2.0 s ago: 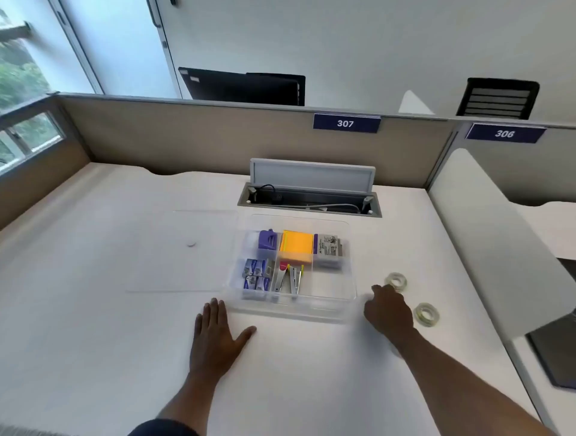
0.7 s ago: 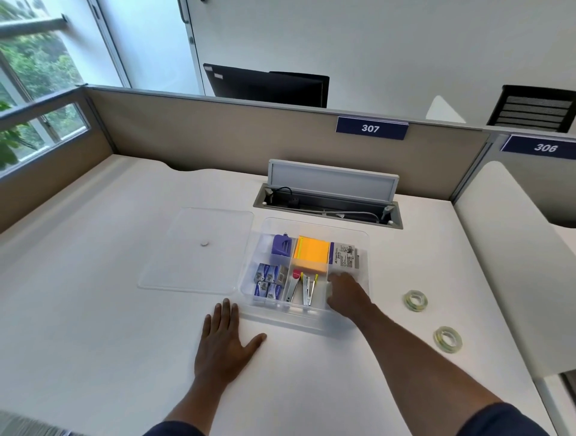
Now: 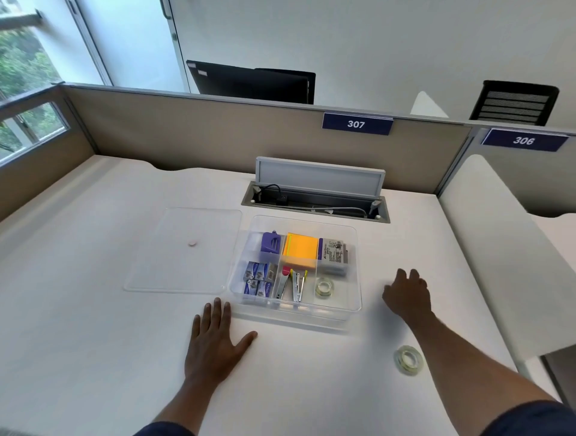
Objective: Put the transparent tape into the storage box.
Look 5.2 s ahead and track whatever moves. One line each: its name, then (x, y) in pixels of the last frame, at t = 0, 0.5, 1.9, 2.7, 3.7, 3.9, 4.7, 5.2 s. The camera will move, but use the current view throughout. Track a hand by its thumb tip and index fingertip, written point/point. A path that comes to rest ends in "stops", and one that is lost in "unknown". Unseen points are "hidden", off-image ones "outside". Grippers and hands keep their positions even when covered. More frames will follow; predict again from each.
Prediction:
transparent tape roll: (389, 277) (375, 262) (334, 301) stops
transparent tape roll: (409, 360) (409, 360) (409, 360) hidden hidden hidden (337, 282) hidden
right hand: (393, 289)/(402, 282) (379, 271)/(373, 258) (420, 325)/(429, 321) (342, 285)/(333, 266) (401, 347)/(402, 345) (399, 338)/(397, 334) (341, 290)/(334, 272) (346, 271)/(340, 268)

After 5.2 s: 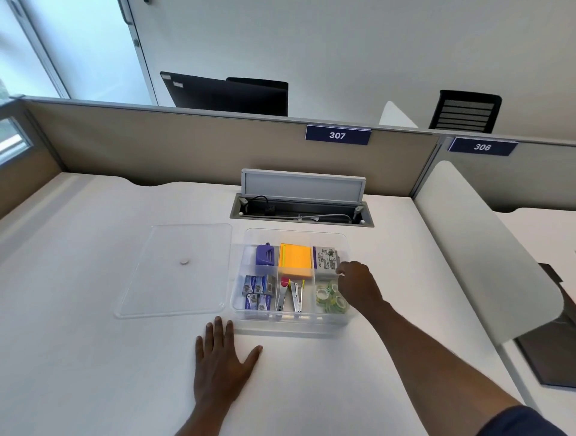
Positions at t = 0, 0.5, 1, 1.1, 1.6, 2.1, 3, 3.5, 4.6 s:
right hand: (345, 278)/(338, 275) (328, 293)/(319, 294) (331, 292)/(319, 284) (332, 291)/(321, 285) (336, 299)/(324, 296) (334, 298)/(329, 296) (330, 301)/(325, 298) (336, 294)/(331, 289) (339, 293)/(335, 285)

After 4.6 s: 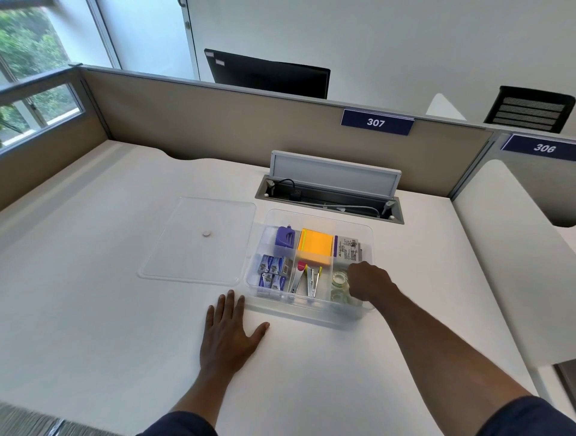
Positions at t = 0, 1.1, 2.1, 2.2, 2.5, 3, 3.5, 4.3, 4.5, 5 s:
right hand: (357, 284)/(353, 276) (336, 293)/(338, 294) (334, 293)/(337, 289) (340, 284)/(342, 282) (353, 270)/(354, 264) (354, 279)/(354, 273) (341, 276)/(344, 272) (334, 278)/(348, 260) (335, 277)/(348, 260) (340, 275)/(352, 262)

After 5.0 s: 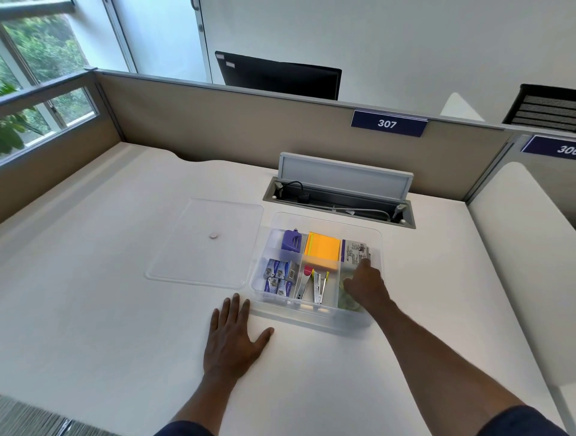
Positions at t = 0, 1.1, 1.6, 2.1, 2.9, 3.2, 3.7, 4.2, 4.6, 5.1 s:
left hand: (270, 328)/(245, 299) (269, 327)/(245, 299) (269, 327)/(245, 299) (269, 328)/(245, 301) (269, 328)/(245, 300) (268, 327)/(245, 300) (269, 328)/(245, 300) (269, 327)/(244, 299) (266, 326)/(244, 299) (210, 270)/(204, 262)
right hand: (347, 281)/(360, 268) (357, 280)/(362, 274) (355, 280)/(359, 277) (350, 280)/(358, 276) (355, 277)/(359, 277) (356, 276)/(360, 278) (352, 281)/(357, 280) (360, 285)/(361, 285) (378, 251)/(378, 251) (286, 217)/(284, 230)

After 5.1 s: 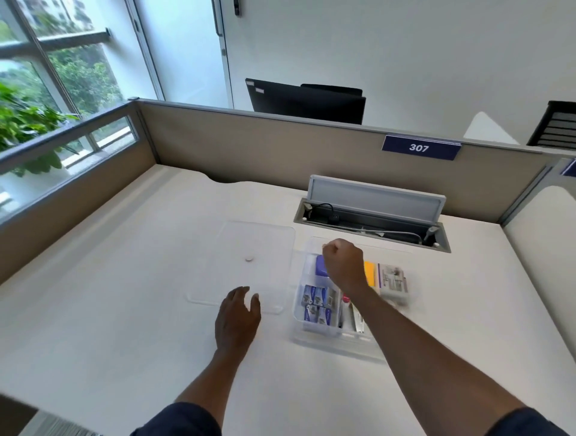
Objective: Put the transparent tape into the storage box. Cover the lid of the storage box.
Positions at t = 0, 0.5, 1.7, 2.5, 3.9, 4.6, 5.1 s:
clear plastic box lid: (244, 265) (247, 265) (275, 234) (377, 160) (363, 283) (361, 293) (360, 294)
left hand: (254, 296)/(247, 288) (222, 274)/(203, 263) (234, 239)/(231, 237) (337, 154)/(346, 151) (307, 272)/(305, 275) (298, 295)/(302, 298) (297, 296)/(305, 288)
right hand: (329, 246)/(327, 259) (277, 264)/(282, 268) (325, 240)/(324, 239) (450, 186)/(401, 196) (429, 302)/(424, 299) (433, 310)/(429, 302) (430, 314)/(426, 298)

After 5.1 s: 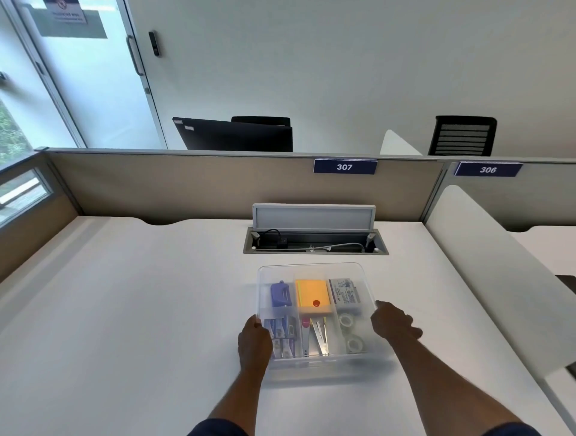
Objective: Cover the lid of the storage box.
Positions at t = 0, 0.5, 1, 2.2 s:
left hand: (255, 330)/(262, 319) (253, 319)/(264, 325) (254, 319)/(261, 320) (258, 285)/(259, 273)
right hand: (380, 316)/(375, 302) (377, 315)/(375, 305) (378, 316)/(376, 305) (362, 280)/(362, 263)

